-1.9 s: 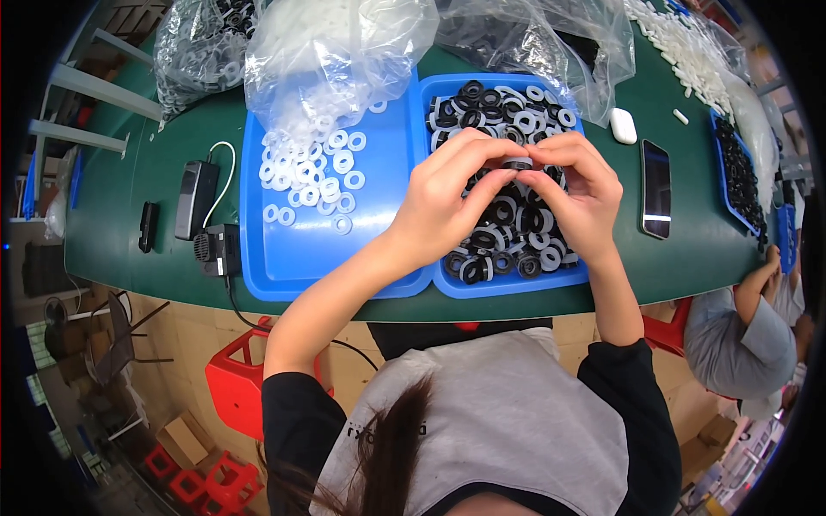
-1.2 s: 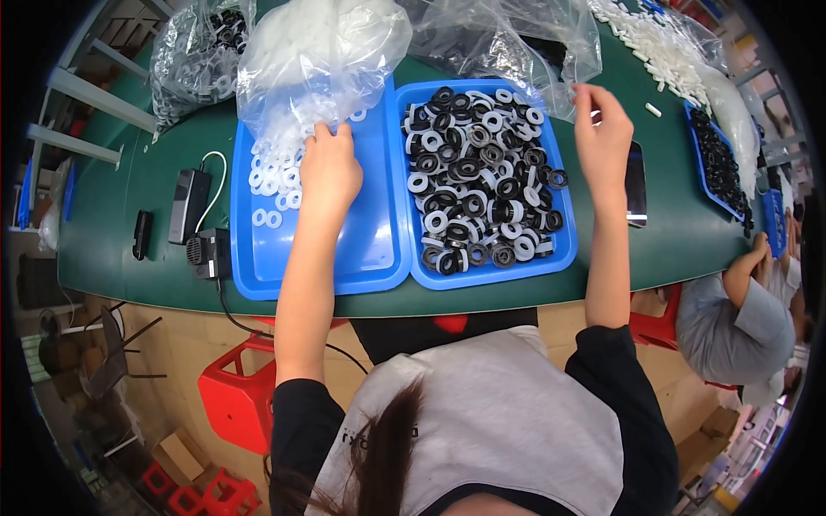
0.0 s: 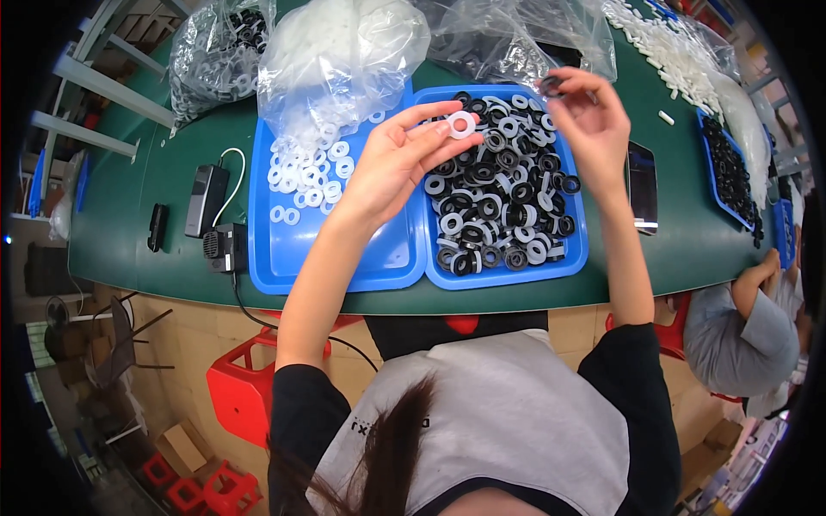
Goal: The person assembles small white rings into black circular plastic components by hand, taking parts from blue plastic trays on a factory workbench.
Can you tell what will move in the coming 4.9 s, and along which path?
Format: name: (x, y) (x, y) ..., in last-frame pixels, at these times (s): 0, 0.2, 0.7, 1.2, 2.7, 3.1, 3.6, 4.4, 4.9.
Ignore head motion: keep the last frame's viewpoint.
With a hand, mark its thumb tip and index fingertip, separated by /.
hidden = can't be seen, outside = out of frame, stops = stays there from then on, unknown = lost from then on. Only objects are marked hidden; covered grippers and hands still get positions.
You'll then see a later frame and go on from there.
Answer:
white plastic ring: (461, 125) (476, 139) (485, 146) (490, 150) hidden hidden hidden hidden hidden
black plastic ring: (551, 86) (505, 139) (498, 155) (501, 155) hidden hidden hidden hidden hidden
white plastic ring: hidden hidden hidden hidden hidden (398, 116) (422, 108) (484, 137) (493, 142)
black plastic ring: hidden hidden hidden hidden hidden hidden (496, 117) (495, 142) (498, 146)
left hand: (446, 122)/(457, 107) (459, 131)/(469, 116) (476, 157)/(480, 126) (489, 164)/(484, 138) (381, 129)/(384, 113) (393, 122)/(390, 103) (420, 118)/(407, 96) (481, 152)/(483, 122) (494, 169)/(493, 130)
right hand: (549, 105)/(562, 86) (504, 159)/(514, 143) (488, 177)/(496, 140) (494, 171)/(509, 143) (573, 64)/(567, 61) (574, 55)/(571, 47) (512, 129)/(498, 104) (488, 153)/(502, 130) (495, 159)/(509, 132)

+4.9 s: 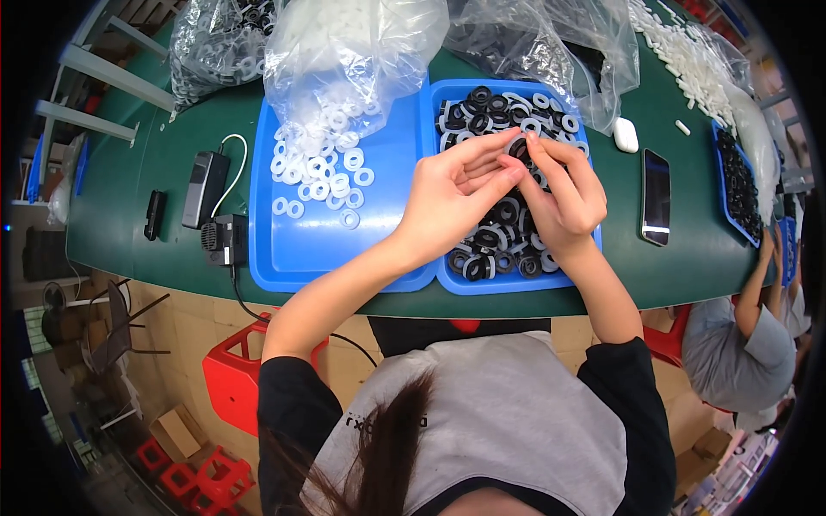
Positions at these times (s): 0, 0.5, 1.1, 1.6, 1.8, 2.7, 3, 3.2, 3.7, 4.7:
white plastic ring: hidden hidden hidden hidden (409, 157) (484, 134) (494, 145) (489, 143) (495, 150) (510, 149)
black plastic ring: hidden hidden hidden hidden (580, 51) (519, 130) (517, 136) (504, 144) (503, 151) (510, 154)
left hand: (515, 174)/(515, 131) (480, 135)/(487, 117) (364, 159)/(364, 134) (362, 148)/(360, 137) (400, 153)/(396, 136) (468, 130)/(479, 118) (485, 147)/(484, 125) (486, 150)/(489, 134) (480, 145)/(494, 139) (496, 163)/(504, 139)
right hand: (515, 162)/(533, 135) (532, 131)/(540, 116) (597, 66)/(594, 63) (587, 62)/(581, 54) (586, 65)/(579, 45) (538, 136)/(525, 120) (529, 145)/(529, 111) (516, 163)/(512, 119) (516, 164)/(507, 133) (516, 165)/(519, 144)

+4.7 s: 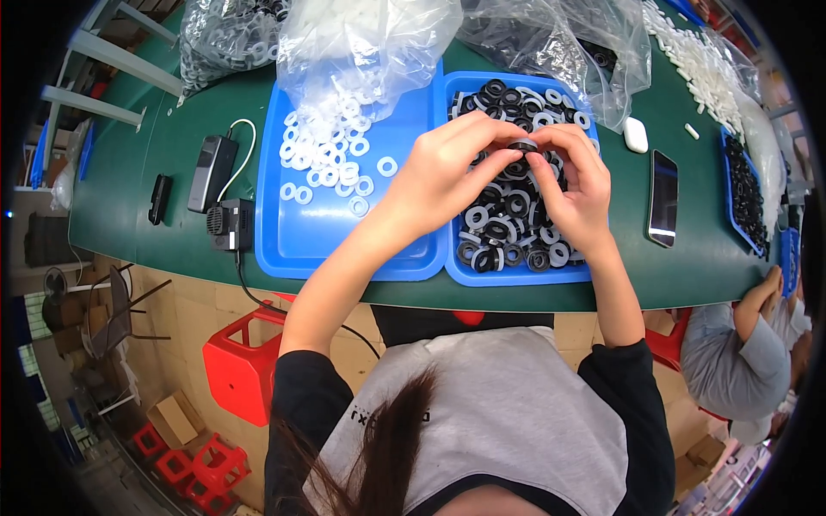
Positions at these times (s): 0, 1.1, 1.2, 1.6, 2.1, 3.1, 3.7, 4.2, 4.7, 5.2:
white plastic ring: hidden hidden hidden (411, 204) (451, 135) (506, 151) (519, 140) (525, 154) (517, 144) hidden
black plastic ring: hidden hidden hidden (599, 57) (582, 90) (518, 151) (527, 148) (530, 161) (518, 151) hidden
left hand: (508, 155)/(518, 131) (388, 148)/(382, 127) (386, 152)/(381, 130) (418, 198)/(411, 172) (453, 150)/(443, 131) (494, 130)/(505, 142) (524, 151)/(529, 135) (525, 169)/(533, 142) (517, 160)/(523, 137) (387, 144)/(378, 132)
right hand: (528, 158)/(532, 138) (623, 82)/(618, 70) (613, 75)/(606, 60) (601, 68)/(594, 50) (589, 108)/(584, 58) (522, 173)/(520, 148) (524, 162)/(541, 136) (525, 174)/(544, 153) (525, 168)/(536, 144) (584, 116)/(580, 105)

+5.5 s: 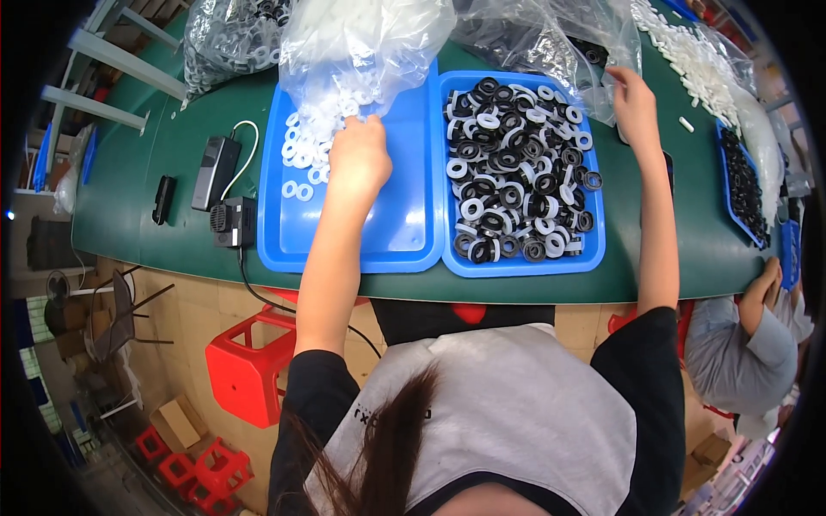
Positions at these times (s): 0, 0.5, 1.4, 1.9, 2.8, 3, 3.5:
white plastic ring: hidden (436, 111) (493, 108) (505, 132) stops
black plastic ring: hidden hidden (533, 119) (518, 137) stops
left hand: (367, 151)/(368, 133) (432, 115)/(433, 93) (476, 107)/(474, 88) (495, 120)/(505, 116) (511, 148)/(510, 117) (510, 148)/(506, 118) (511, 150)/(507, 130)
right hand: (619, 82)/(610, 68) (592, 61)/(589, 53) (543, 130)/(525, 100) (517, 158)/(518, 141) (517, 159)/(526, 131) (512, 161)/(520, 132) (516, 156)/(520, 126)

